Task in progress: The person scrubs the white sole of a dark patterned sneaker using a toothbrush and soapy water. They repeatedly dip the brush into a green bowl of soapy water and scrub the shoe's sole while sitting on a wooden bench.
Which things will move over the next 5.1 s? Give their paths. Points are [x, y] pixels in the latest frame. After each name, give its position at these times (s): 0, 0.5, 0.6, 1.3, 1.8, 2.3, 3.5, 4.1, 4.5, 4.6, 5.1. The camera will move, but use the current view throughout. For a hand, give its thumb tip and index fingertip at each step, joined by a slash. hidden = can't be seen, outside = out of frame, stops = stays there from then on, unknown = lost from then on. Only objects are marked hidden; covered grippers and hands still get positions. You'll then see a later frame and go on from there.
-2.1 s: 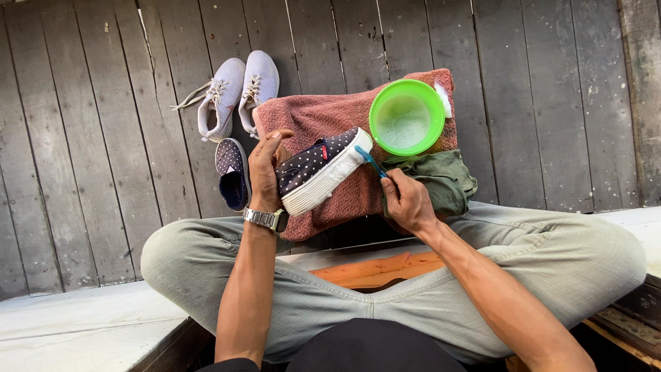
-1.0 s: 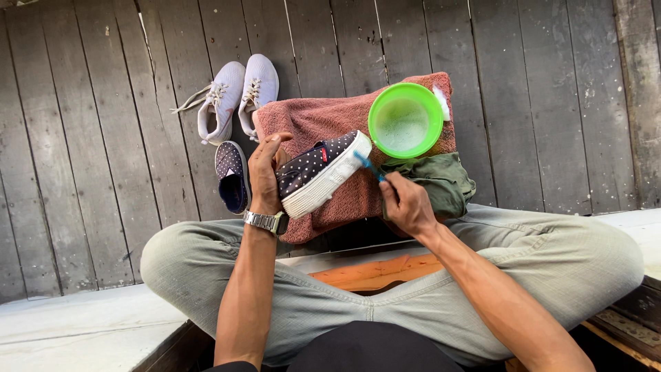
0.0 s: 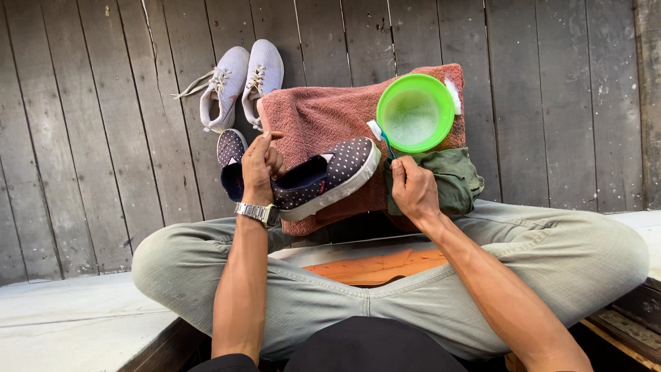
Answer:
dark polka-dot sneaker: [325, 180] [320, 171] [319, 171] [318, 170] [318, 165] [318, 167] [318, 163] [315, 154] stops
blue toothbrush: [388, 147] [387, 150] [386, 153] [376, 162] [388, 152] [377, 160] [381, 155] [383, 152] [374, 166] [383, 156] [375, 167]
left hand: [267, 135]/[281, 134] [253, 137]/[269, 140] [251, 139]/[268, 141] [248, 138]/[267, 141] [237, 141]/[259, 134] [243, 128]/[270, 132] [289, 160]/[289, 165] [267, 127]/[282, 138] [262, 129]/[281, 126] [262, 129]/[281, 125] [258, 129]/[278, 121]
right hand: [398, 160]/[395, 171] [397, 167]/[399, 173] [395, 170]/[397, 176] [387, 174]/[391, 181] [396, 168]/[398, 176] [384, 177]/[390, 179] [388, 172]/[394, 177] [391, 169]/[394, 174] [384, 173]/[387, 179] [391, 169]/[393, 175] [383, 173]/[387, 180]

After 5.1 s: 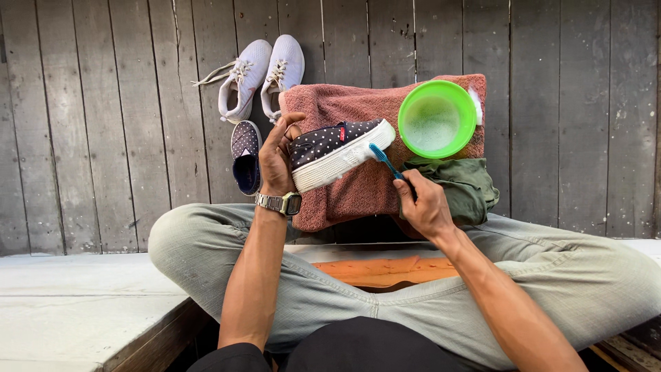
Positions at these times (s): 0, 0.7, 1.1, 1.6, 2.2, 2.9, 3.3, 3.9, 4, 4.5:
blue toothbrush: [393, 168] [405, 152] [399, 162] [400, 161] [401, 155] [400, 160] [387, 169] [386, 173] [371, 187] [388, 174]
left hand: [282, 120]/[302, 114] [285, 120]/[302, 115] [284, 120]/[301, 115] [285, 120]/[302, 114] [292, 125]/[306, 117] [294, 126]/[306, 117] [294, 126]/[306, 117] [298, 125]/[312, 118] stops
right hand: [400, 176]/[403, 182] [409, 172]/[411, 180] [403, 173]/[404, 183] [405, 174]/[406, 181] [408, 172]/[408, 182] [404, 178]/[403, 188] [394, 188]/[397, 193] [390, 193]/[390, 200] [382, 202]/[384, 206] [391, 196]/[393, 201]

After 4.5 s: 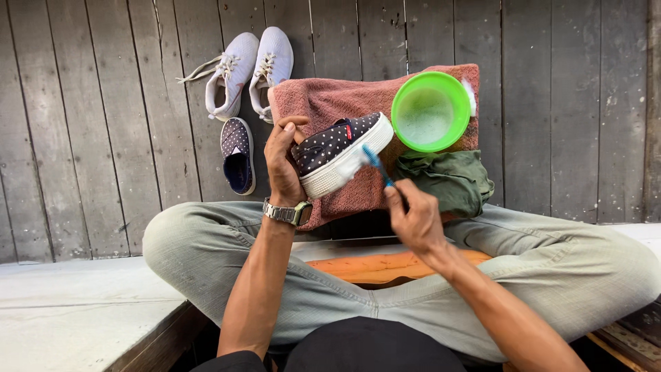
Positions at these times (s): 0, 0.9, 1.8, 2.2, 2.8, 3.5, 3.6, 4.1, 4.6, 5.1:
blue toothbrush: [381, 170] [377, 176] [377, 173] [392, 160] [373, 171] [373, 181] [384, 173] [362, 191] [374, 187] [374, 180]
right hand: [385, 193]/[387, 198] [381, 192]/[383, 193] [390, 177]/[389, 174] [398, 169]/[396, 169] [386, 171]/[383, 170] [387, 176]/[388, 173] [394, 172]/[395, 168] [381, 189]/[385, 176] [393, 190]/[391, 168] [386, 184]/[387, 176]

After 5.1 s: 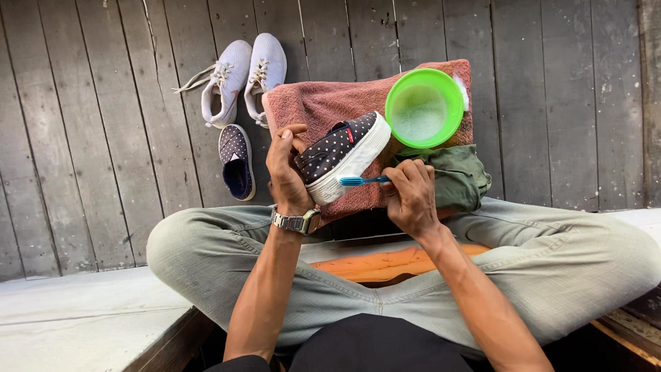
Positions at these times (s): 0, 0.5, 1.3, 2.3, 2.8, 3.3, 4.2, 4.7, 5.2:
blue toothbrush: [372, 180] [385, 166] [405, 158] [388, 154] [381, 157] [403, 145] [389, 144] [384, 150] [386, 150]
left hand: [288, 134]/[304, 125] [290, 136]/[303, 127] [287, 135]/[301, 127] [276, 136]/[290, 129] stops
right hand: [384, 183]/[385, 176] [398, 174]/[391, 169] [416, 163]/[412, 151] [389, 174]/[403, 141] [381, 180]/[393, 141] [402, 165]/[408, 134] [396, 169]/[407, 136] [412, 165]/[403, 148] [410, 166]/[402, 154]

